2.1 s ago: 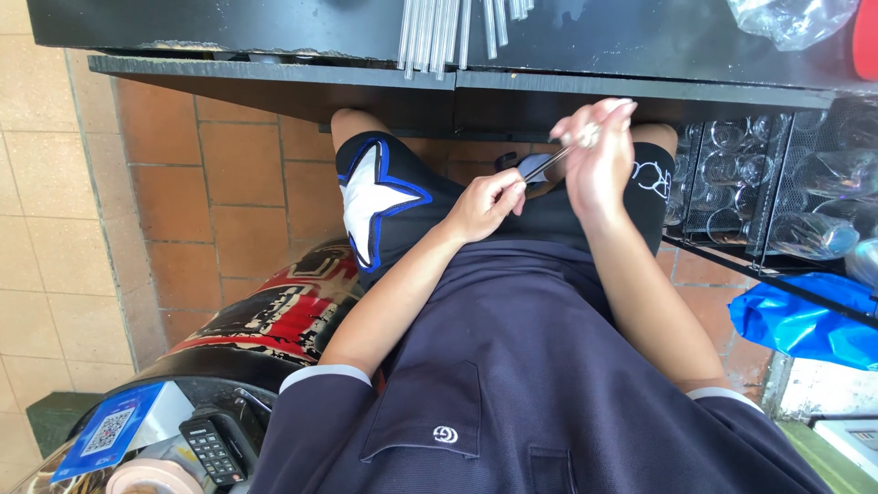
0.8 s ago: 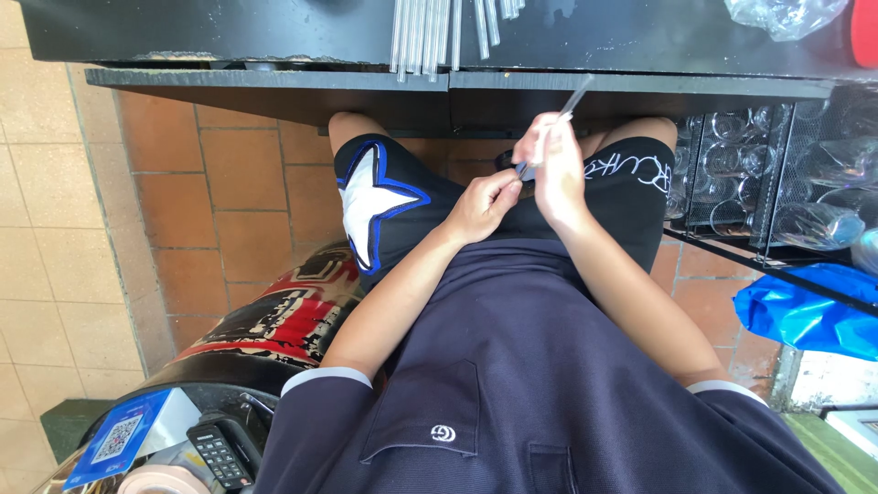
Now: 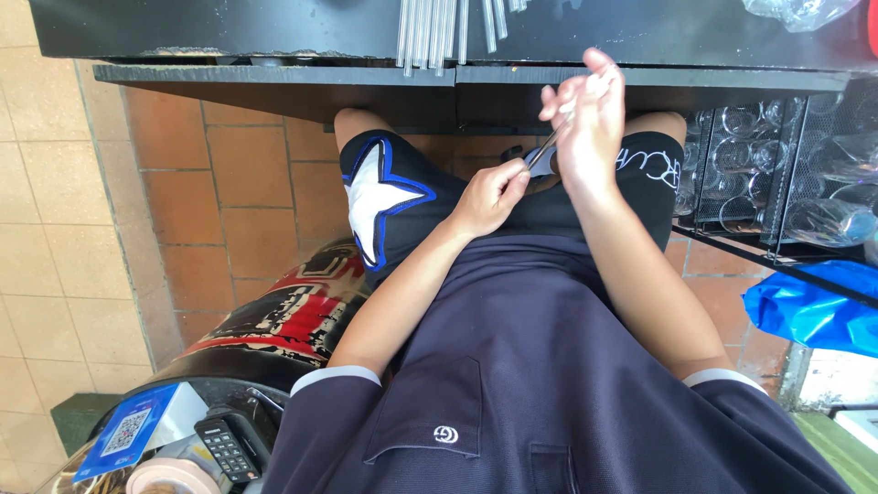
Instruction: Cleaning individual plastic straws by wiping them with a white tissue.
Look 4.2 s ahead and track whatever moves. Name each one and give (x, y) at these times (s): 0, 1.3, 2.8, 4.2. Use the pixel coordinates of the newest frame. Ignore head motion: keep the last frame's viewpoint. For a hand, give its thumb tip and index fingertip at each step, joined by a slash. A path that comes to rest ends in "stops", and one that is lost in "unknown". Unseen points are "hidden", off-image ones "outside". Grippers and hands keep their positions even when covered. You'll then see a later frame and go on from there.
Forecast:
white tissue: (587, 91) (584, 127) (504, 188) (505, 182)
clear plastic straw: (551, 140) (584, 124) (369, 15) (369, 15)
left hand: (529, 176)/(516, 188) (532, 177)/(525, 183) (355, 63)/(340, 47) outside
right hand: (596, 76)/(587, 55) (592, 112)/(576, 122) (515, 172)/(499, 178) (500, 186)/(509, 169)

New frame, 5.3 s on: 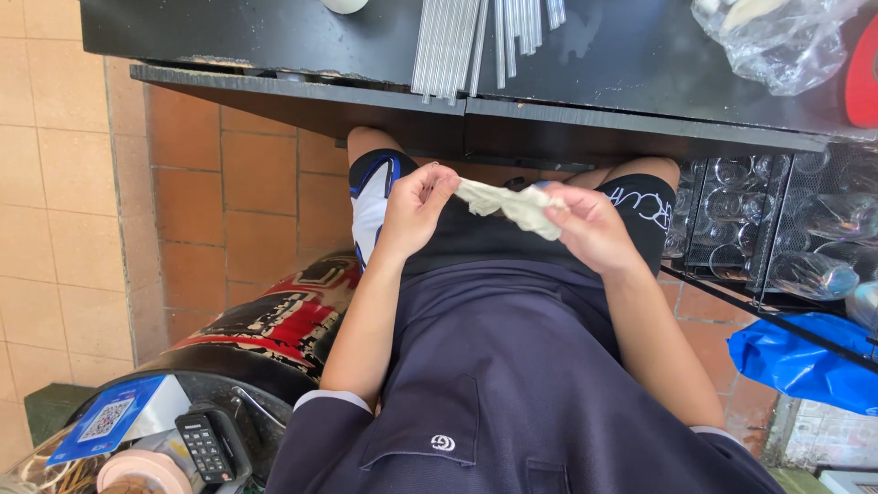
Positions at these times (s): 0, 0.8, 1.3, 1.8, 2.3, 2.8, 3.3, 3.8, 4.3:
white tissue: (510, 204) (512, 209) (500, 219) (498, 229) (497, 236) (497, 241) (539, 189) (536, 193) (582, 180)
clear plastic straw: hidden hidden hidden hidden (488, 204) (453, 193) (467, 119) (547, 146) (591, 164)
left hand: (453, 179)/(457, 186) (481, 198)/(519, 180) (500, 210)/(480, 208) (493, 193)/(468, 207) (489, 181)/(473, 197) (419, 148)/(411, 178) (416, 159)/(440, 171) (516, 205)/(525, 208) (538, 220)/(534, 219)
right hand: (549, 208)/(533, 204) (499, 218)/(506, 189) (493, 230)/(487, 216) (495, 221)/(502, 212) (487, 219)/(503, 219) (483, 231)/(501, 229) (534, 192)/(544, 172) (553, 180)/(530, 191) (579, 172)/(557, 184)

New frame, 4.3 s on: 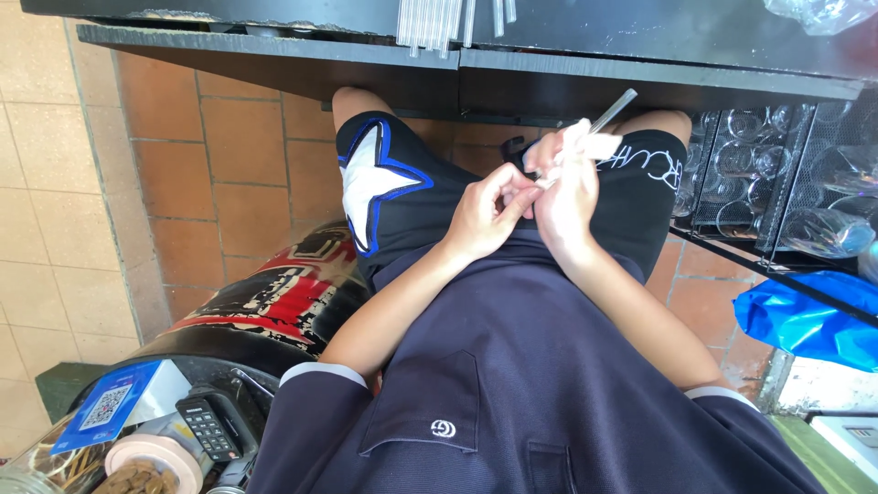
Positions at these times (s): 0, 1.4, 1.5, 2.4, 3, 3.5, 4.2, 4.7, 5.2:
white tissue: (583, 148) (539, 160) (549, 162) (608, 128) (567, 150) (637, 105) (552, 156) (642, 101) (546, 153)
clear plastic straw: (593, 130) (570, 115) (575, 118) (579, 139) (573, 117) (565, 165) (559, 111) (561, 167) (545, 106)
left hand: (535, 193)/(531, 192) (523, 187)/(526, 186) (527, 188)/(530, 177) (526, 195)/(532, 190) (530, 195)/(527, 203) (533, 206)/(526, 214) (522, 189)/(522, 193) (534, 203)/(528, 211) (516, 185)/(522, 183)
right hand: (579, 139)/(555, 153) (542, 153)/(512, 146) (548, 151)/(521, 163) (621, 114)/(584, 122) (551, 150)/(548, 161) (657, 82)/(633, 80) (536, 153)/(504, 167) (660, 79)/(619, 108) (521, 153)/(502, 158)

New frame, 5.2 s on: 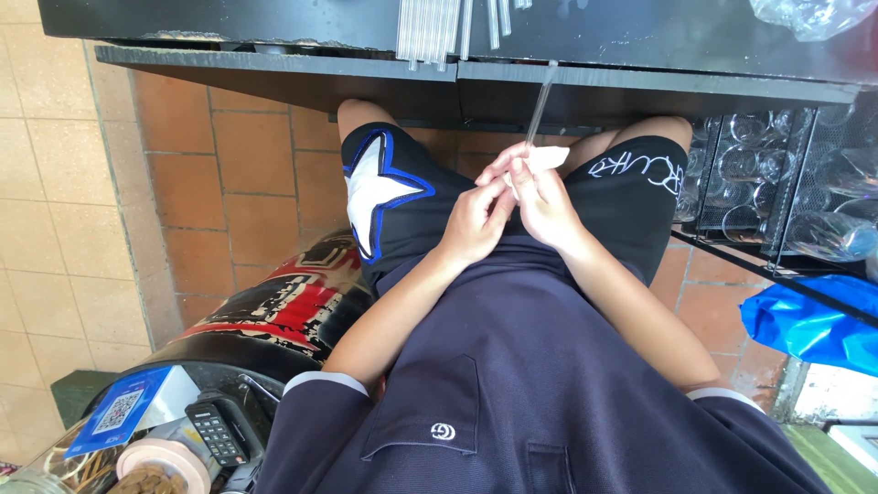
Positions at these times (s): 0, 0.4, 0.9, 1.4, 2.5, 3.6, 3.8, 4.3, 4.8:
white tissue: (540, 161) (519, 175) (510, 173) (554, 158) (493, 189) (494, 183) (492, 180) (541, 152) (543, 159)
clear plastic straw: (538, 115) (503, 137) (465, 154) (505, 178) (483, 159) (482, 160) (475, 157) (477, 105) (591, 149)
left hand: (513, 193)/(519, 191) (488, 166)/(484, 135) (457, 145)/(458, 140) (484, 160)/(486, 155) (486, 162)/(486, 157) (487, 163)/(487, 155) (467, 149)/(467, 140) (404, 140)/(411, 127) (520, 198)/(509, 194)
right hand: (516, 162)/(498, 167) (504, 173)/(496, 172) (496, 175)/(485, 178) (558, 145)/(533, 151) (490, 170)/(479, 161) (491, 160)/(482, 170) (487, 163)/(485, 176) (573, 133)/(534, 122) (557, 159)/(534, 142)

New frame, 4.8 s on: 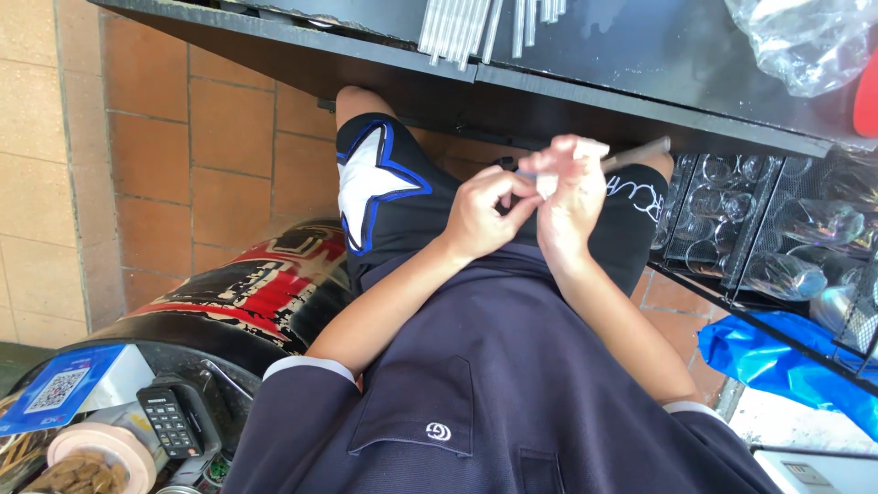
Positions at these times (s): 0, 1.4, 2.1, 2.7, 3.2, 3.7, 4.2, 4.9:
white tissue: (565, 165) (594, 180) (524, 200) (519, 191) (542, 180) (527, 188) (512, 186) (513, 194)
clear plastic straw: (610, 162) (417, 14) outside stops
clear plastic straw: hidden hidden hidden hidden (379, 46) (485, 160) (461, 150) hidden
left hand: (536, 201)/(527, 195) (407, 55)/(398, 65) outside unknown
right hand: (582, 166)/(556, 147) (633, 156)/(590, 150) (532, 185)/(523, 189) (522, 192)/(523, 178) (544, 177)/(537, 167) (543, 191)/(547, 174) (558, 179)/(556, 172) (528, 196)/(528, 186)

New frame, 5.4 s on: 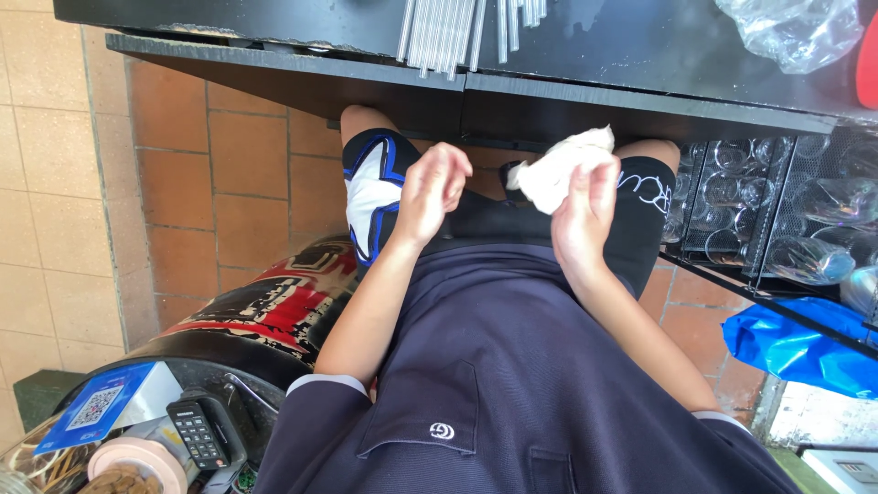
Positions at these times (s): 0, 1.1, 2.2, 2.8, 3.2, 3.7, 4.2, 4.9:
white tissue: (560, 167) (498, 191) (496, 201) (494, 189) (492, 190) (499, 187) (487, 190) (499, 190)
clear plastic straw: hidden (485, 179) (479, 168) (489, 169) (460, 159) (495, 167) (463, 161) (496, 167)
left hand: (454, 164)/(471, 177) (486, 168)/(472, 184) (458, 140)/(459, 159) (483, 155)/(478, 172) (432, 131)/(441, 151) (495, 163)/(490, 179) (448, 136)/(452, 157) (499, 167)/(494, 181)
right hand: (576, 169)/(576, 152) (479, 199)/(497, 194) (493, 184)/(499, 195) (491, 182)/(499, 184) (493, 184)/(500, 193) (496, 180)/(499, 183) (488, 185)/(494, 194) (497, 181)/(492, 178)

